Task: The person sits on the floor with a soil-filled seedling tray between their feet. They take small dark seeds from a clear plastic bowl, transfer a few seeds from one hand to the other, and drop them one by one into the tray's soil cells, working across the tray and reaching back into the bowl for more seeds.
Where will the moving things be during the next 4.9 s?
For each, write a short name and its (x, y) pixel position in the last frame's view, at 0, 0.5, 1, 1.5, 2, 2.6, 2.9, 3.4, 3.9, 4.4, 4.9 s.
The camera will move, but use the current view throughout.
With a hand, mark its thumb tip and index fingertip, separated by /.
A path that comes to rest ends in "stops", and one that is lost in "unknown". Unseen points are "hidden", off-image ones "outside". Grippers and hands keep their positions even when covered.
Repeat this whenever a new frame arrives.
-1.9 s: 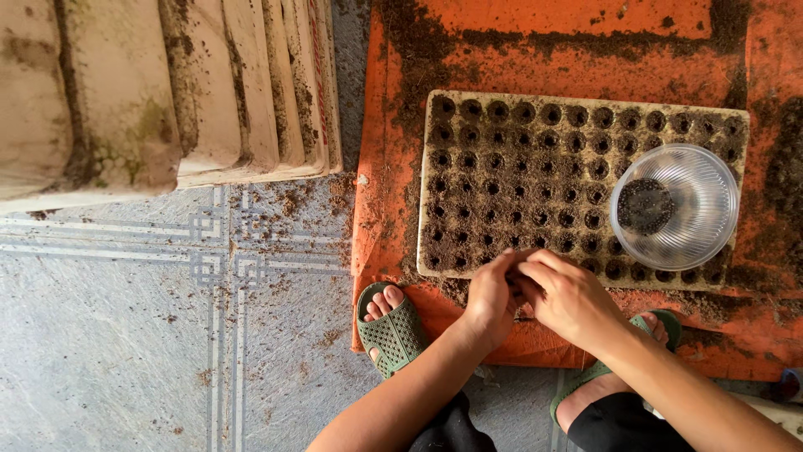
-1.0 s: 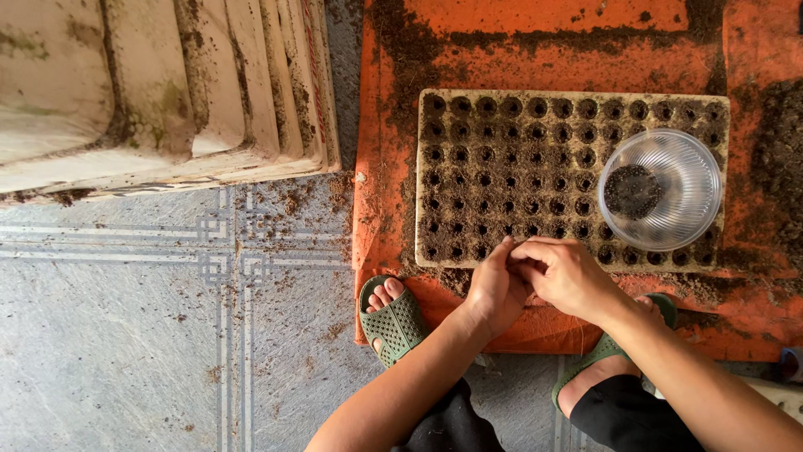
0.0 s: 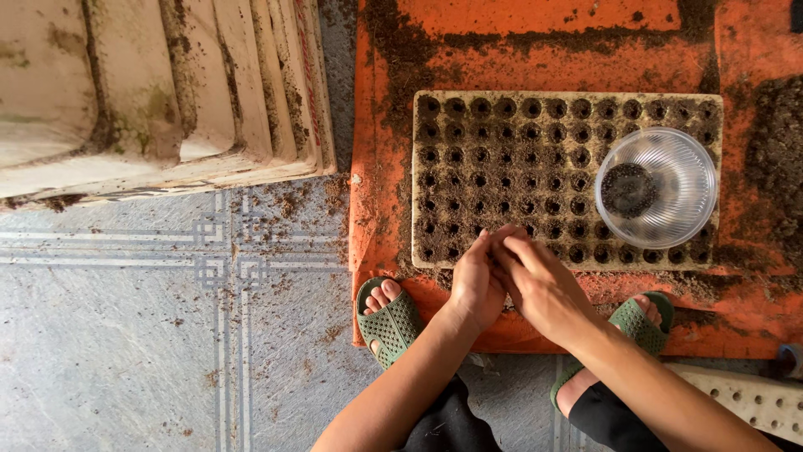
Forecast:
clear plastic bowl of seeds: (655, 188) (655, 188) (655, 188) (655, 188) (655, 188) (655, 188) (655, 188) (655, 188) (654, 198) (495, 195) (493, 190)
left hand: (483, 232)/(517, 226) (508, 247)/(527, 262) (507, 255)/(540, 267) (481, 244)/(514, 250) (486, 259)/(505, 273) (525, 350)/(519, 273) (549, 328)/(546, 251) outside/(784, 202) (608, 196)/(572, 193) (449, 197)/(442, 185) (463, 234)/(430, 215)
right hand: (520, 271)/(504, 249) (524, 282)/(515, 268) (543, 250)/(541, 245) (545, 262)/(538, 248) (501, 259)/(476, 255) (476, 270)/(449, 272) (505, 247)/(476, 251) (796, 257)/(765, 255) (708, 298)/(683, 287) (632, 273)/(619, 269) (585, 272)/(578, 265)

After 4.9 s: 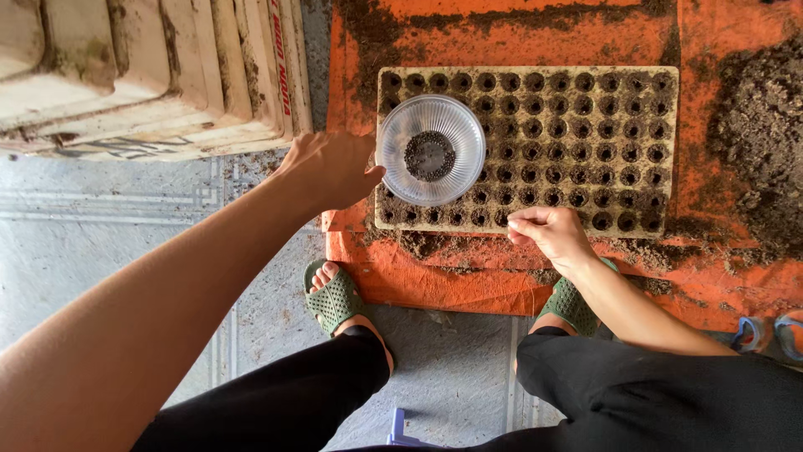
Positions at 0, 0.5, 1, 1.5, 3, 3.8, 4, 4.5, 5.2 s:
left hand: (382, 173)/(360, 159) (425, 167)/(406, 153) (428, 152)/(409, 139) (426, 148)/(407, 137) (421, 144)/(403, 139) (420, 148)/(399, 150) (419, 148)/(399, 151) (420, 152)/(404, 151) (420, 153)/(401, 157)
right hand: (509, 219)/(504, 214) (515, 203)/(512, 198) (511, 170)/(513, 169) (516, 151)/(509, 149) (520, 121)/(517, 115) (512, 79)/(510, 78) (524, 70)/(516, 71) (509, 50)/(508, 53) (530, 55)/(530, 52)

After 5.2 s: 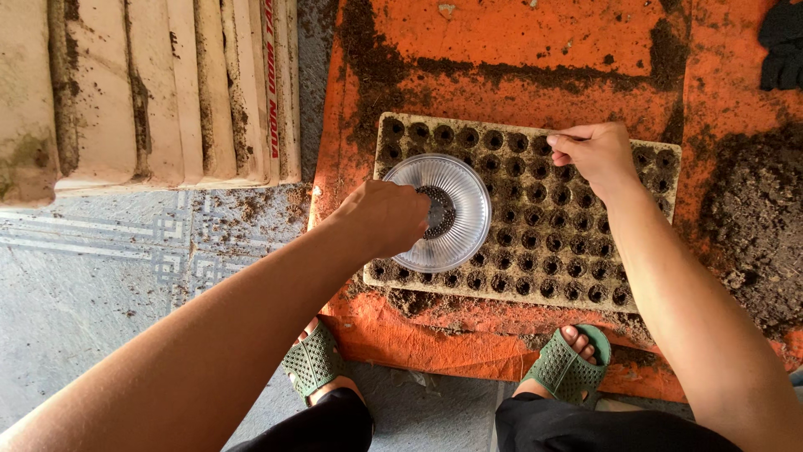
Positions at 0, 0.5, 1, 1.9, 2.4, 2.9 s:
left hand: (422, 225)/(400, 225) (426, 224)/(404, 222) (430, 229)/(408, 224) (431, 232)/(409, 230) (433, 239)/(412, 237) (434, 244)/(413, 240)
right hand: (544, 132)/(542, 129) (563, 146)/(554, 137) (547, 163)/(544, 159) (544, 206)/(540, 210) (552, 239)/(544, 233) (538, 242)/(537, 244)

